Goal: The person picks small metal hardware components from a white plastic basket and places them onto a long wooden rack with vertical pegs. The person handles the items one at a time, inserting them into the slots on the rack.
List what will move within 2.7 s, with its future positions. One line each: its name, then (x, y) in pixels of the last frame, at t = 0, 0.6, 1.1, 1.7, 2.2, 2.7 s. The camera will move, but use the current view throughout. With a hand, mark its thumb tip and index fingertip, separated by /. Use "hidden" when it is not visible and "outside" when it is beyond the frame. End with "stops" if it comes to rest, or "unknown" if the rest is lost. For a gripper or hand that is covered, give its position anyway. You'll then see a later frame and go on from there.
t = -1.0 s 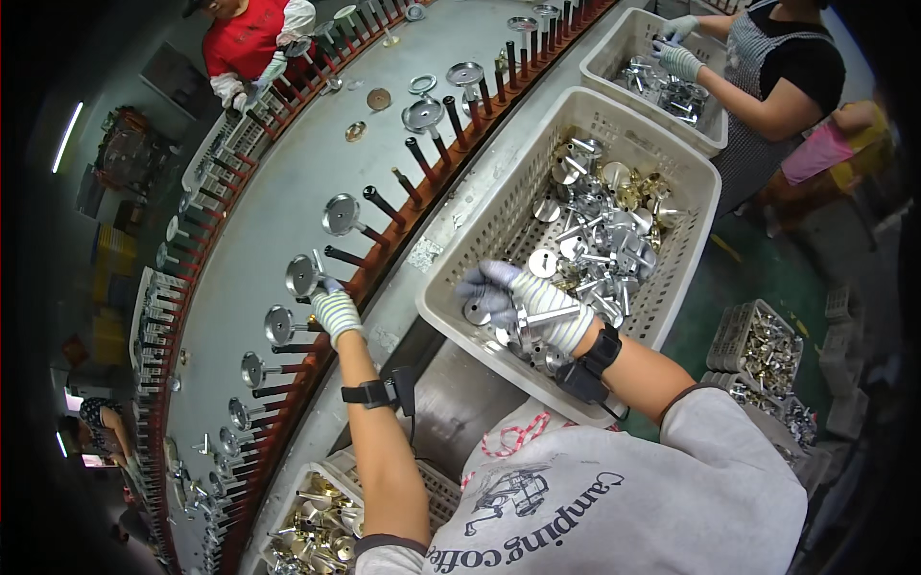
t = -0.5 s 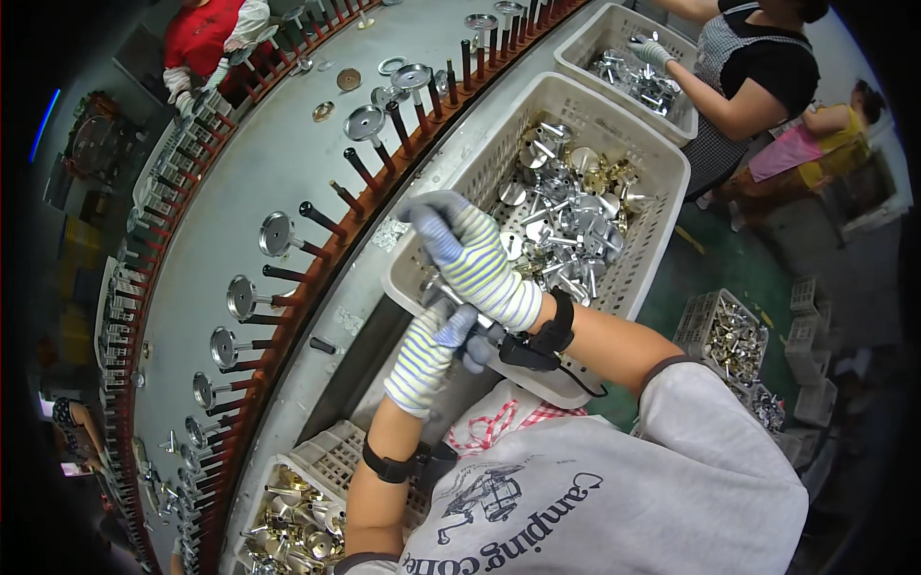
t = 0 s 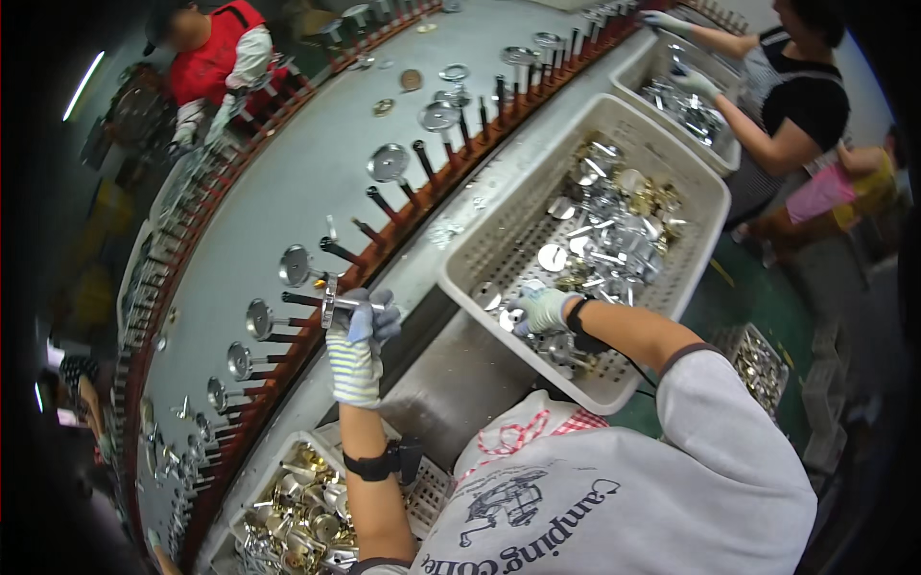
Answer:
silver metal disc with stem: (337, 303) (305, 258) (278, 282) stops
silver metal disc with stem: hidden (521, 259) (491, 254) (356, 200) (326, 220) (326, 220)
silver metal disc with stem: hidden hidden (489, 337) (494, 304) (485, 289) (383, 134)
silver metal disc with stem: hidden hidden (530, 274) (549, 257) (549, 243) (559, 234)
left hand: (362, 298)/(361, 289) (334, 266)/(324, 267) (484, 289)/(485, 258) (372, 210)/(361, 214) (516, 290)/(508, 245) (415, 134)/(409, 130)
right hand: (524, 331)/(522, 312) (538, 247)/(534, 248) (512, 273)/(499, 278) (530, 255)/(502, 266) (527, 244)/(512, 246) (544, 227)/(521, 225)

